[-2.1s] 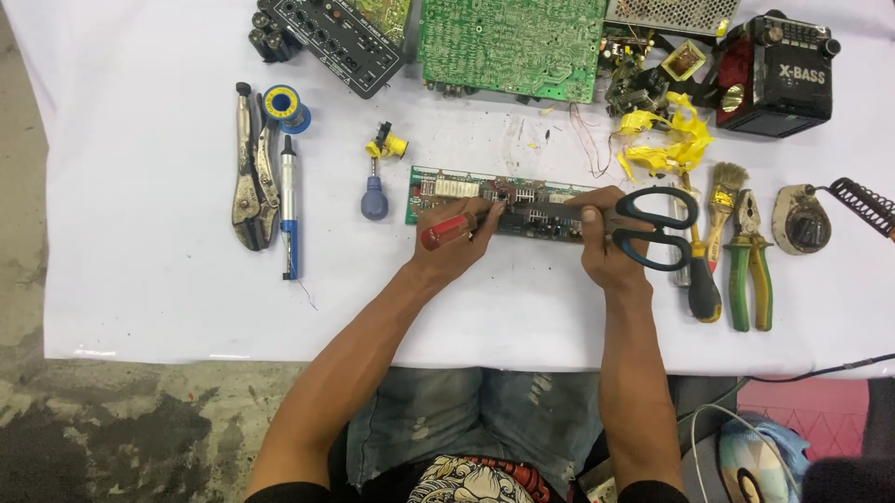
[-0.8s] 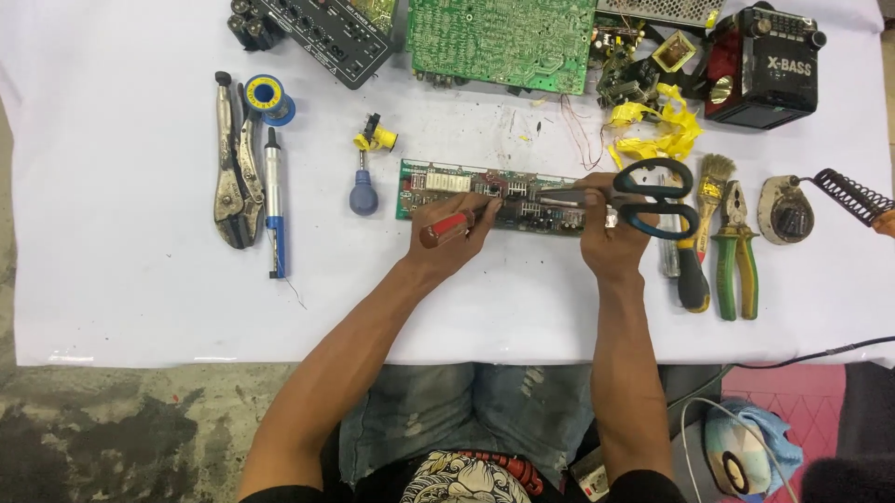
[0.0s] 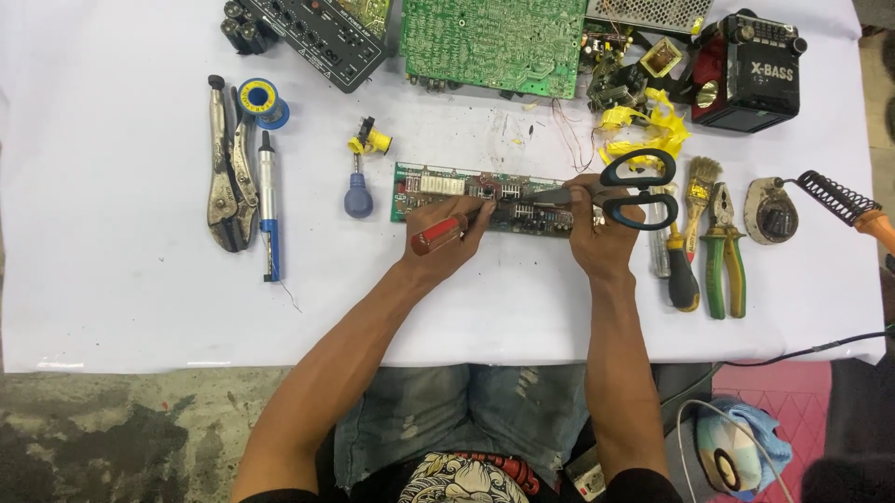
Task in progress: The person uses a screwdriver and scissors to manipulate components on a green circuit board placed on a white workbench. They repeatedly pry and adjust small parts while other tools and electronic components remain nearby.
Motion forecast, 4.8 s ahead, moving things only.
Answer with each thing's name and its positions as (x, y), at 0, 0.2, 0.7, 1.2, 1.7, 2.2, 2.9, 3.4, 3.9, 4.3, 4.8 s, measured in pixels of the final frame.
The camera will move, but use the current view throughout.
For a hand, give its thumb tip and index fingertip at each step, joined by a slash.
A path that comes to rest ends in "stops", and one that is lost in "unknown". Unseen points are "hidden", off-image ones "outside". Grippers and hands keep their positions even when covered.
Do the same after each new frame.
red-handled screwdriver: (447, 229) (454, 228) (453, 226) (456, 227) (453, 224) (452, 220) (442, 221) (436, 222) (430, 223) stops
black-handled scissors: (598, 193) (615, 191) (620, 198) (628, 193) (640, 195) (639, 193) (585, 202) stops
right hand: (581, 186)/(571, 190) (593, 187)/(581, 191) (597, 190)/(586, 193) (605, 190)/(595, 193) (626, 191)/(616, 192) (622, 183)/(613, 176) (562, 192)/(558, 189) (570, 194)/(565, 190) (565, 197)/(564, 193) (572, 194)/(564, 193) (574, 192)/(567, 193)

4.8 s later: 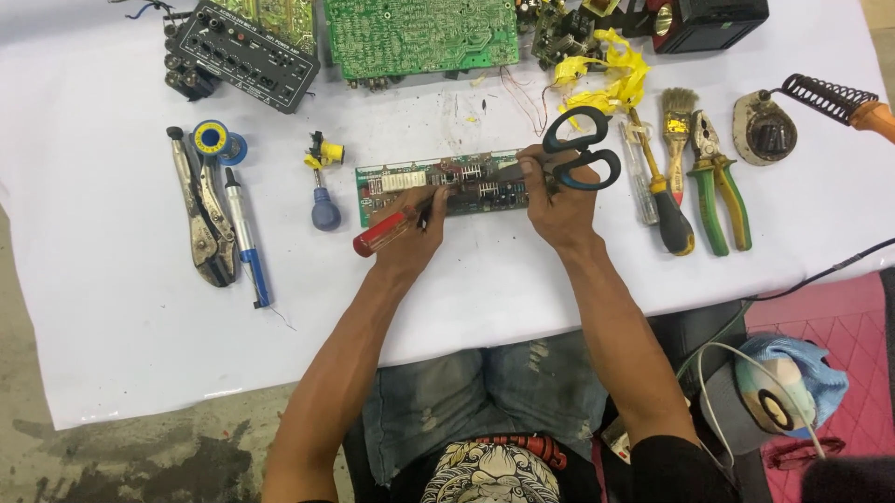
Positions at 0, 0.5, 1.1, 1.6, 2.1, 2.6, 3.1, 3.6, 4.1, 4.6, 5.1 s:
red-handled screwdriver: (392, 225) (394, 221) (402, 224) (413, 218) (417, 219) (416, 219) (418, 219) (393, 220) (382, 204) (378, 197) (377, 197)
black-handled scissors: (543, 162) (542, 167) (551, 162) (564, 159) (564, 159) (569, 156) (591, 143) (605, 141) (608, 138) (610, 137) (560, 148)
left hand: (446, 190)/(441, 193) (447, 191)/(442, 194) (455, 193)/(447, 192) (444, 194)/(444, 199) (445, 196)/(443, 199) (448, 196)/(445, 197) (450, 200)/(448, 198) (434, 182)/(428, 183) (430, 175)/(420, 176) (426, 172)/(414, 184) (430, 172)/(420, 176)
right hand: (528, 159)/(523, 162) (525, 160)/(518, 163) (532, 161)/(525, 160) (545, 156)/(538, 156) (547, 156)/(540, 153) (549, 156)/(543, 152) (572, 142)/(563, 142) (591, 137)/(576, 133) (596, 133)/(583, 127) (595, 132)/(581, 131) (539, 145)/(535, 143)

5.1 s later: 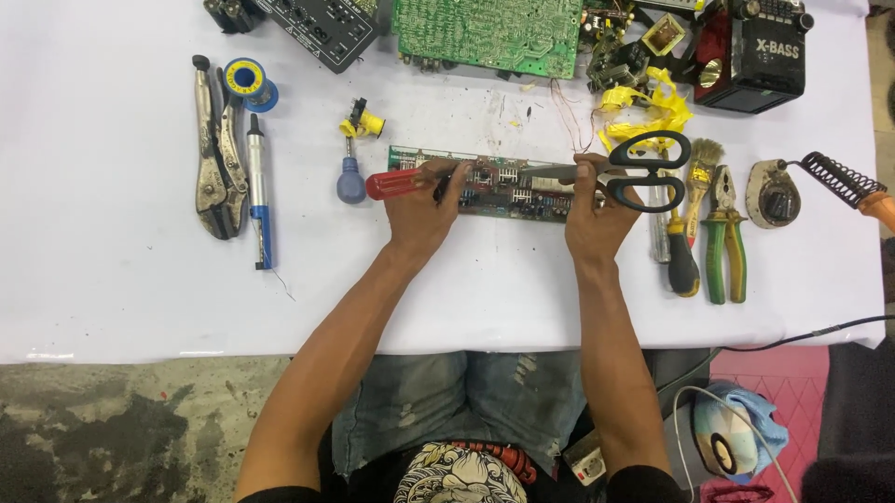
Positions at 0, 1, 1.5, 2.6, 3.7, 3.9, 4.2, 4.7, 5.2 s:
red-handled screwdriver: (410, 180) (407, 181) (403, 178) (406, 178) (431, 188) (434, 197) (436, 194) (432, 191) (432, 187)
black-handled scissors: (604, 172) (606, 171) (639, 170) (642, 171) (617, 180) (614, 181) (601, 181) (621, 191) (565, 202)
left hand: (471, 167)/(457, 168) (475, 169)/(463, 172) (471, 168)/(458, 178) (462, 166)/(450, 176) (476, 183)/(468, 188) (476, 185)/(465, 187) (481, 184)/(468, 186) (476, 185)/(463, 188) (471, 178)/(456, 185)
right hand: (585, 164)/(579, 162) (586, 164)/(583, 158) (621, 161)/(613, 158) (622, 169)/(611, 166) (600, 178)/(589, 179) (598, 177)/(590, 177) (582, 175)/(575, 177) (600, 183)/(595, 183) (538, 192)/(533, 189)

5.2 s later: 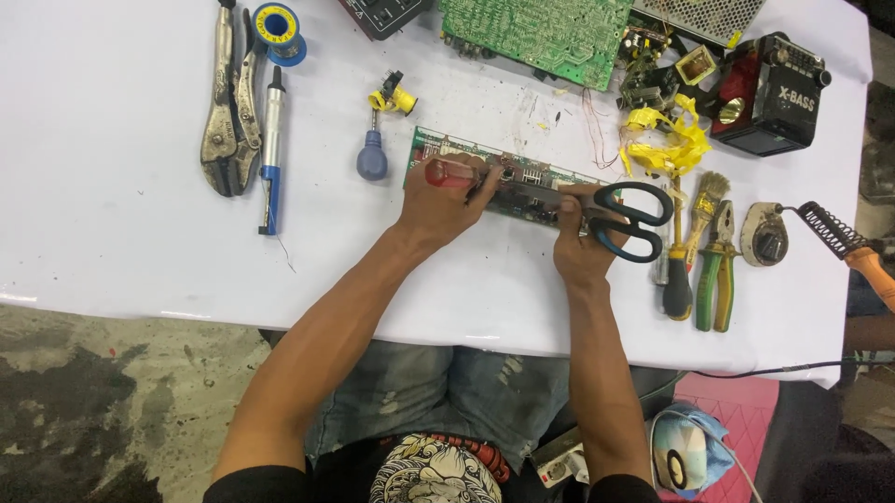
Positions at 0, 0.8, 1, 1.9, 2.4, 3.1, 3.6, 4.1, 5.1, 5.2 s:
red-handled screwdriver: (459, 175) (456, 176) (455, 180) (450, 168) (441, 166) (434, 163) (436, 172) (435, 174) (430, 158) (428, 158)
black-handled scissors: (592, 211) (584, 211) (578, 214) (575, 213) (572, 209) (564, 208) (570, 209) (584, 209) (567, 210) (564, 212)
left hand: (501, 172)/(483, 177) (499, 170)/(482, 176) (498, 173)/(484, 179) (500, 166)/(480, 172) (494, 165)/(476, 172) (485, 163)/(467, 169) (489, 165)/(472, 174) (492, 171)/(477, 179) (481, 170)/(464, 173) (479, 170)/(462, 174)
right hand: (566, 197)/(560, 194) (561, 195)/(557, 192) (558, 196)/(556, 193) (552, 199)/(546, 195) (551, 197)/(548, 189) (542, 198)/(536, 189) (551, 197)/(544, 188) (568, 197)/(562, 190) (545, 202)/(537, 196) (543, 201)/(535, 195)

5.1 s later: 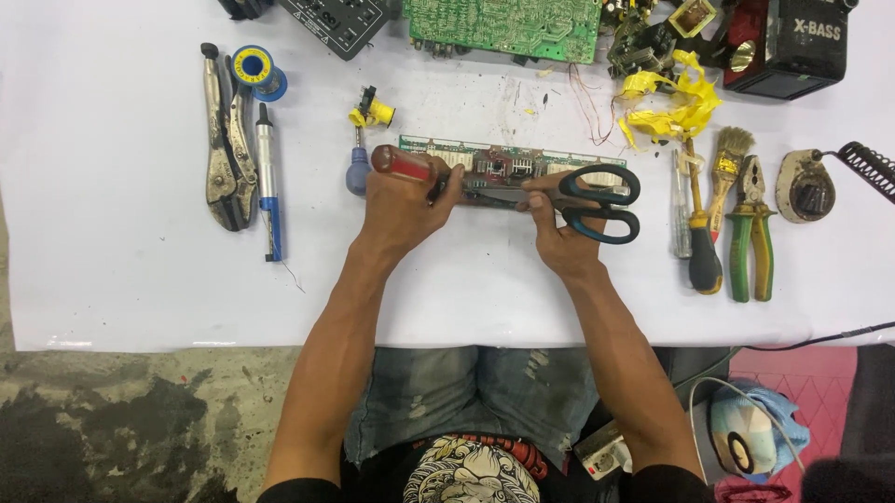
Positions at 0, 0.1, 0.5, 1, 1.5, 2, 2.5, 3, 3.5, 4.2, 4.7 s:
red-handled screwdriver: (410, 168) (408, 168) (411, 168) (406, 179) (394, 168) (408, 170) (390, 167) (399, 165) (404, 167) (410, 160) (413, 155)
black-handled scissors: (557, 198) (553, 201) (551, 198) (546, 212) (508, 259) (498, 260) (532, 229) (552, 213) (553, 206) (535, 252) (524, 256)
left hand: (462, 171)/(447, 177) (460, 172)/(445, 178) (460, 176)/(448, 179) (457, 176)/(441, 186) (440, 168)/(427, 176) (441, 166)/(427, 174) (446, 172)/(429, 182) (445, 175)/(429, 179) (442, 170)/(431, 176) (449, 166)/(425, 186) (450, 167)/(423, 192)
right hand: (531, 193)/(524, 188) (529, 193)/(522, 187) (527, 193)/(519, 185) (519, 199)/(519, 191) (478, 233)/(478, 232) (476, 240)/(475, 240) (503, 217)/(500, 201) (518, 200)/(514, 181) (516, 196)/(531, 175) (514, 236)/(509, 231) (504, 242)/(500, 234)

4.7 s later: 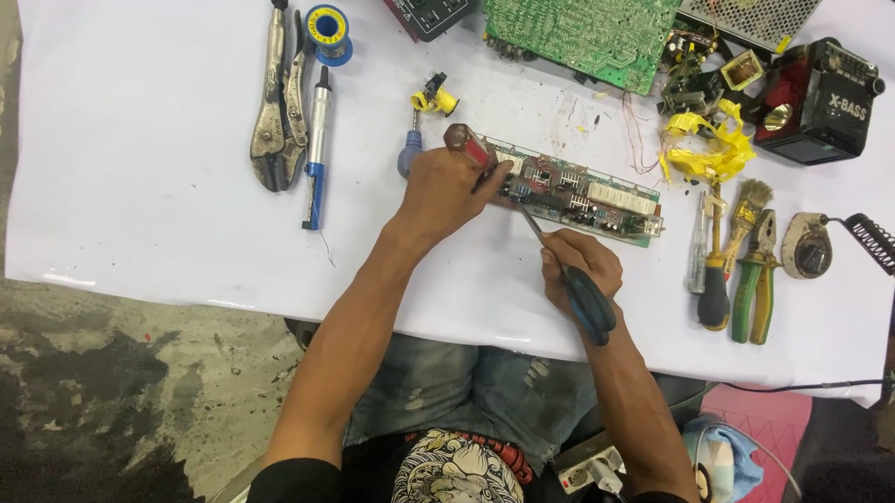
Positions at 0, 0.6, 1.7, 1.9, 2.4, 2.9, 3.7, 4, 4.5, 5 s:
red-handled screwdriver: (473, 148) (470, 144) (482, 149) (480, 148) (480, 146) (481, 148) (465, 154) (459, 154) (431, 145) (419, 127)
black-handled scissors: (564, 265) (575, 254) (558, 274) (549, 272) (571, 267) (576, 259) (617, 202) (625, 210) (615, 212) (570, 183)
left hand: (507, 166)/(474, 186) (506, 165)/(475, 185) (506, 167)/(480, 183) (505, 165)/(479, 183) (506, 164)/(478, 184) (508, 166)/(478, 187) (503, 163)/(479, 175) (500, 165)/(482, 172) (486, 158)/(474, 162) (475, 148)/(462, 156)
right hand: (547, 249)/(541, 241) (562, 237)/(553, 229) (538, 256)/(533, 247) (526, 254)/(523, 246) (550, 250)/(543, 239) (559, 245)/(547, 234) (593, 186)/(583, 189) (606, 191)/(590, 188) (599, 191)/(587, 191) (548, 168)/(541, 172)

